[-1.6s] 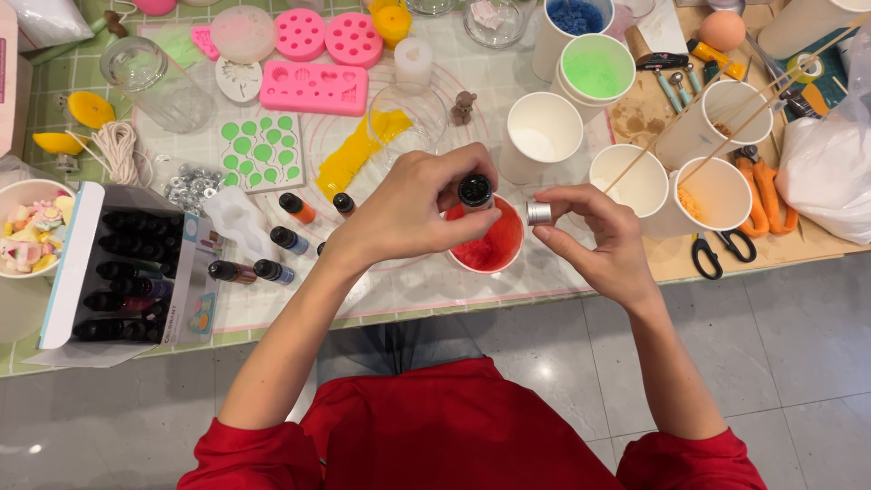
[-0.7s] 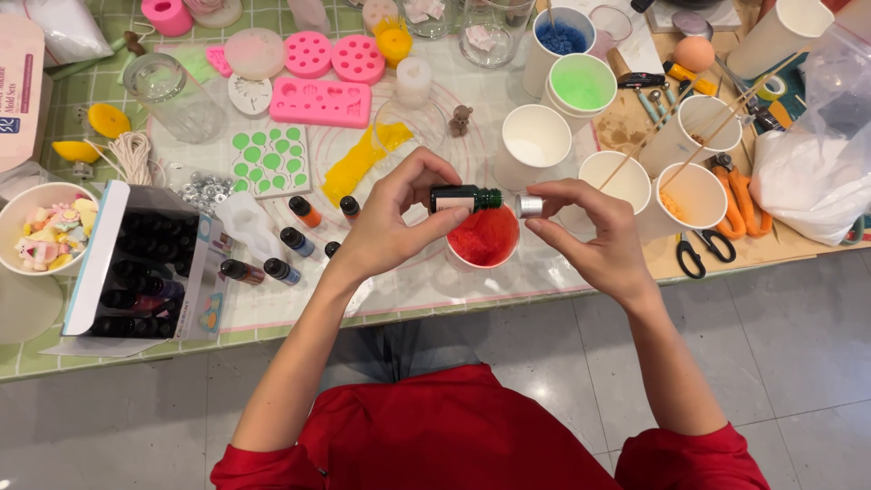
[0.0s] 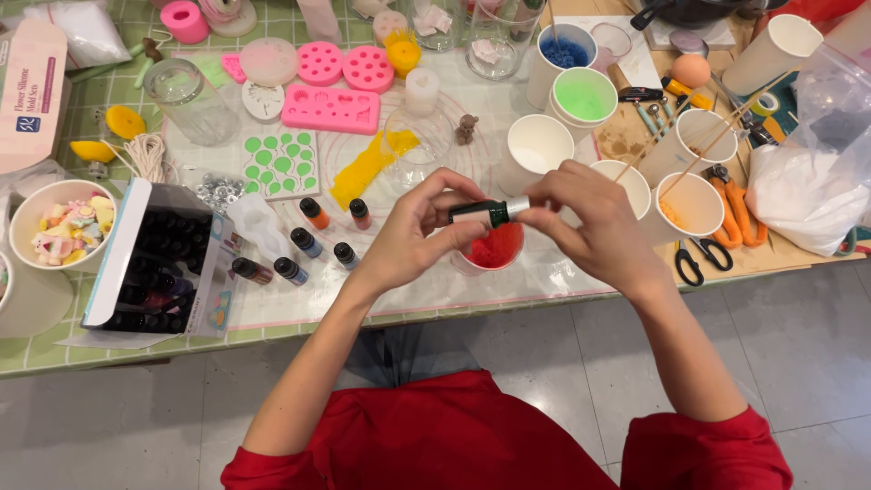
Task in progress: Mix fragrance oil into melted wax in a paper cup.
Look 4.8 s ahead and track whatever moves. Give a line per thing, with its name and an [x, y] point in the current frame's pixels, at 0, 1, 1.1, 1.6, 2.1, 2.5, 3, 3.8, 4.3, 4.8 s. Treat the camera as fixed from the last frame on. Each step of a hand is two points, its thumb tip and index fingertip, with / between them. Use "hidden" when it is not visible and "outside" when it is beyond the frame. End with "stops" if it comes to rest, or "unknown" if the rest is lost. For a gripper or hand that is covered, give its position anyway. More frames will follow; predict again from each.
small dark green fragrance oil bottle: [476, 215] [465, 197] [463, 185] [431, 173] [394, 192] [381, 193] hidden hidden [409, 203] [409, 203]
silver bottle cap: [517, 207] [500, 187] [497, 173] [431, 171] hidden hidden hidden hidden [416, 190] [416, 190]
paper cup of red wax: [491, 244] [491, 244] [491, 244] [491, 244] [487, 233] [492, 221] [503, 208] stops
left hand: [477, 225]/[476, 201] [464, 217]/[469, 181] [458, 212]/[453, 175] [411, 196]/[417, 171] [379, 200]/[381, 196] [405, 210]/[397, 179] [427, 171]/[414, 156] [411, 158]/[401, 160] [156, 122]/[114, 113] outside
right hand: [524, 218]/[526, 188] [498, 202]/[517, 152] [497, 203]/[513, 137] [489, 286]/[527, 194] [480, 274]/[522, 179] [482, 258]/[533, 178] [526, 261]/[584, 186] [581, 237]/[577, 227] [519, 158]/[526, 164] [337, 47]/[348, 30]

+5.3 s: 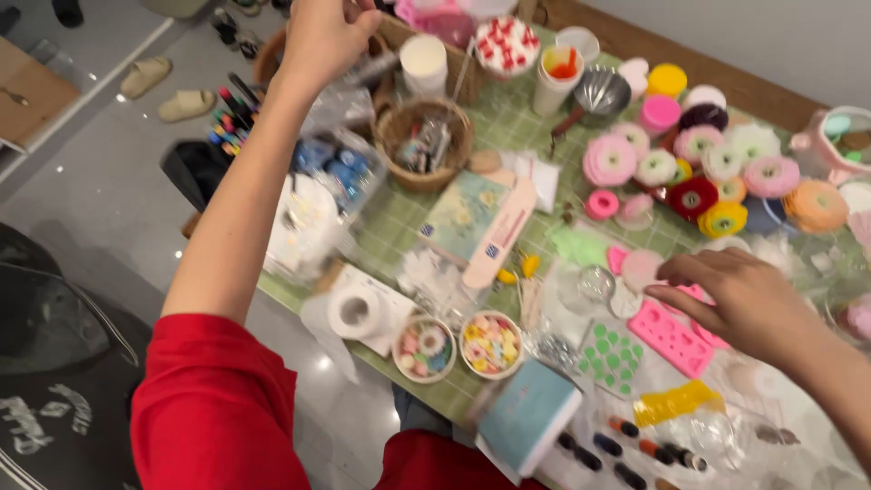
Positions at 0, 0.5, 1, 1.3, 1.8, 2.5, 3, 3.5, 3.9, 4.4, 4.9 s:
wooden stick: hidden hidden hidden hidden hidden outside [677, 64] outside outside outside outside
wooden stick: hidden hidden hidden hidden hidden outside [742, 17] outside outside outside outside
left hand: [376, 17]/[365, 18] outside outside outside outside outside outside outside outside [653, 438]/[681, 421] [581, 452]/[592, 444]
right hand: [649, 300]/[664, 281] [521, 156]/[530, 151] [495, 142]/[500, 137] [490, 146]/[496, 147] [487, 155]/[491, 159] [565, 105]/[586, 67] [693, 210]/[679, 203] outside outside outside outside

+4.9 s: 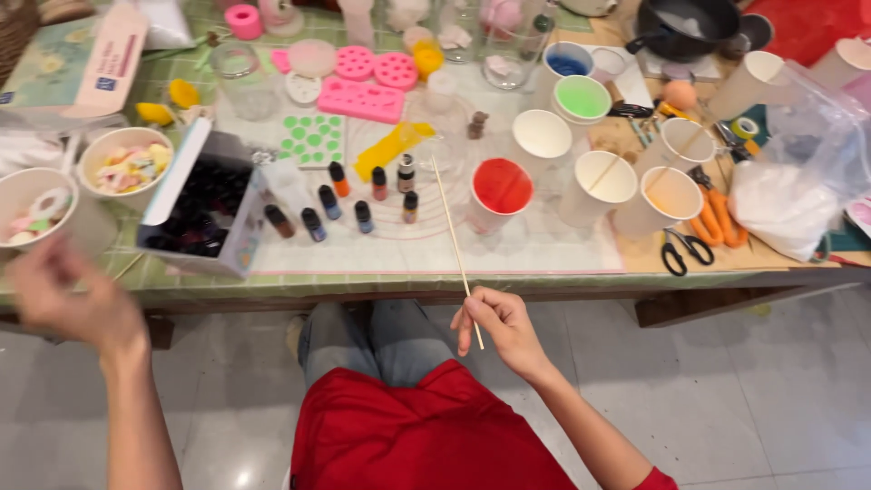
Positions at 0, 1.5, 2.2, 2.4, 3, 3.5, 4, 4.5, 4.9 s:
paper cup of red wax: [501, 189] [456, 198] [440, 232] stops
wooden stick: [456, 245] [281, 222] [400, 242] [415, 250] [407, 258] [406, 252] [412, 237] [402, 228] [408, 238]
left hand: [80, 268]/[78, 251] [251, 220]/[244, 204] [396, 257]/[397, 248] [409, 271]/[413, 261] [407, 263]/[404, 261] [407, 257]/[403, 255] [409, 251]/[407, 250] [404, 234]/[402, 234] [410, 233]/[406, 234]
right hand: [470, 302]/[467, 327] [437, 239]/[484, 167] [427, 256]/[444, 201] stops

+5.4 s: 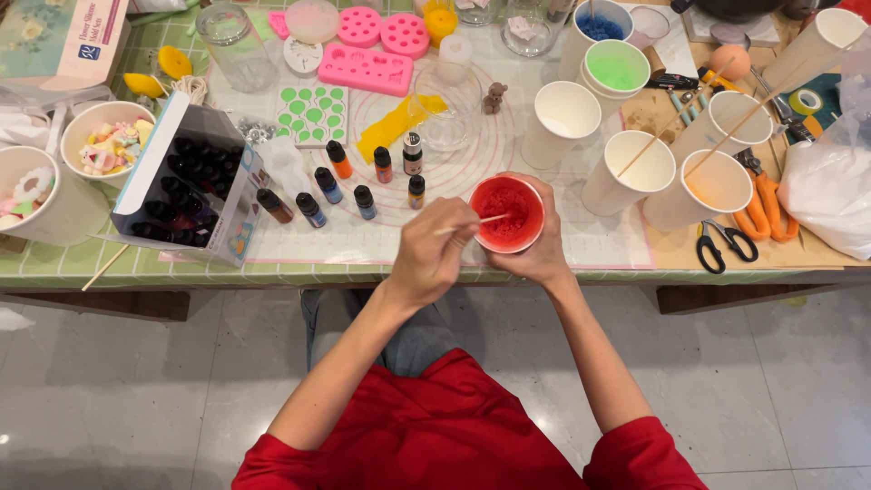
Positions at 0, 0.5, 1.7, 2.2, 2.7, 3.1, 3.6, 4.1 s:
wooden stick: [475, 223] [467, 216] [452, 207] [473, 188] [486, 178] [494, 188] [487, 184] [476, 185]
left hand: [474, 219]/[468, 224] [473, 217]/[469, 218] [460, 202]/[458, 205] [485, 189]/[481, 190] [502, 181]/[494, 182] [495, 175]/[492, 180] [492, 182]/[488, 184] [487, 184]/[484, 187]

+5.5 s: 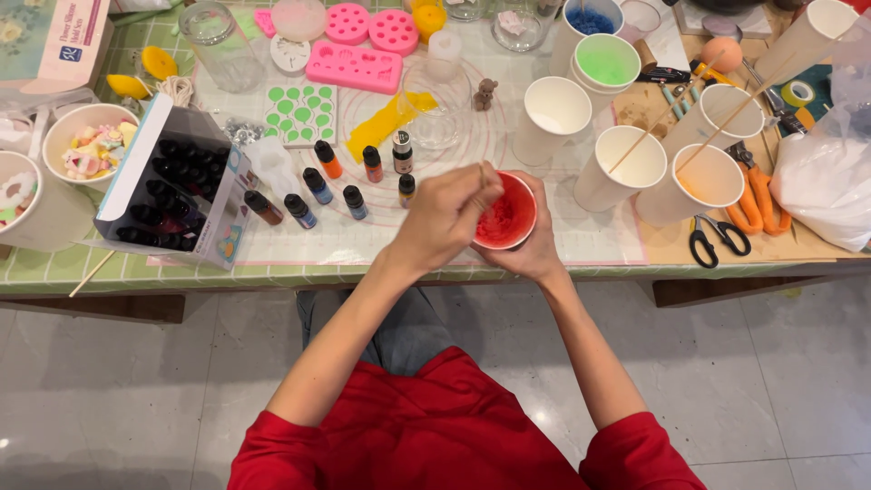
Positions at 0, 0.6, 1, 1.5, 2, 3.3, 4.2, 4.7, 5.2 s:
wooden stick: [487, 186] [487, 197] [467, 203] [462, 191] [462, 202] [456, 218] [469, 223] [453, 232] [454, 228]
left hand: [492, 182]/[486, 186] [488, 192]/[483, 191] [479, 186]/[474, 189] [469, 191]/[467, 189] [474, 204]/[473, 203] [461, 223]/[460, 221] [463, 241]/[472, 225] [454, 244]/[460, 238] [452, 236]/[459, 233]
right hand: [471, 242]/[504, 175] [470, 243]/[504, 175] [470, 243]/[503, 176] [470, 245]/[503, 177] [471, 245]/[503, 177] [468, 248]/[501, 180] [470, 222]/[532, 184] [471, 216]/[526, 184] [466, 220]/[520, 177]

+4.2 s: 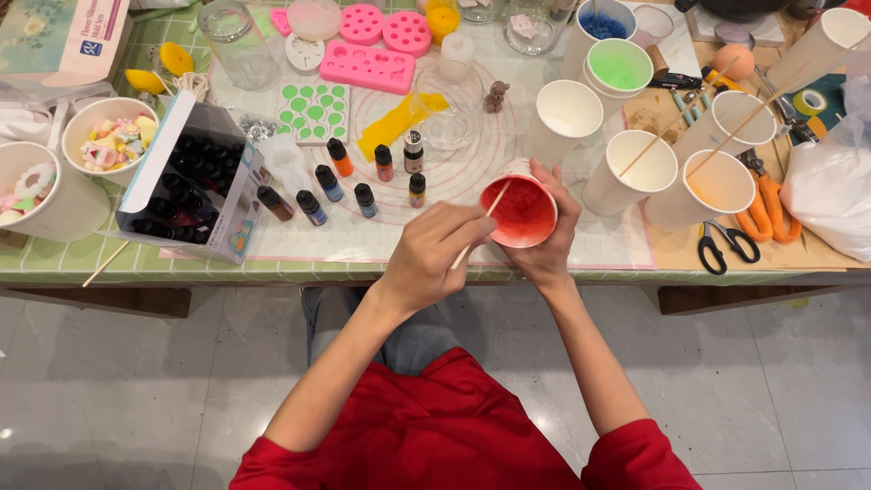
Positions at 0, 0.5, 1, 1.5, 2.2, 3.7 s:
paper cup of red wax: [519, 210] [509, 206] [506, 202] [510, 201] [510, 204] [519, 192]
wooden stick: [482, 222] [464, 231] [466, 227] [465, 210] [472, 212] [511, 153]
left hand: [474, 240]/[485, 224] [466, 243]/[471, 237] [463, 234]/[471, 232] [462, 217]/[465, 221] [474, 209]/[473, 212] [520, 148]/[522, 146]
right hand: [481, 221]/[545, 185] [481, 215]/[539, 185] [477, 220]/[532, 178] [483, 223]/[521, 167] [484, 228]/[523, 170] [487, 226]/[522, 159]

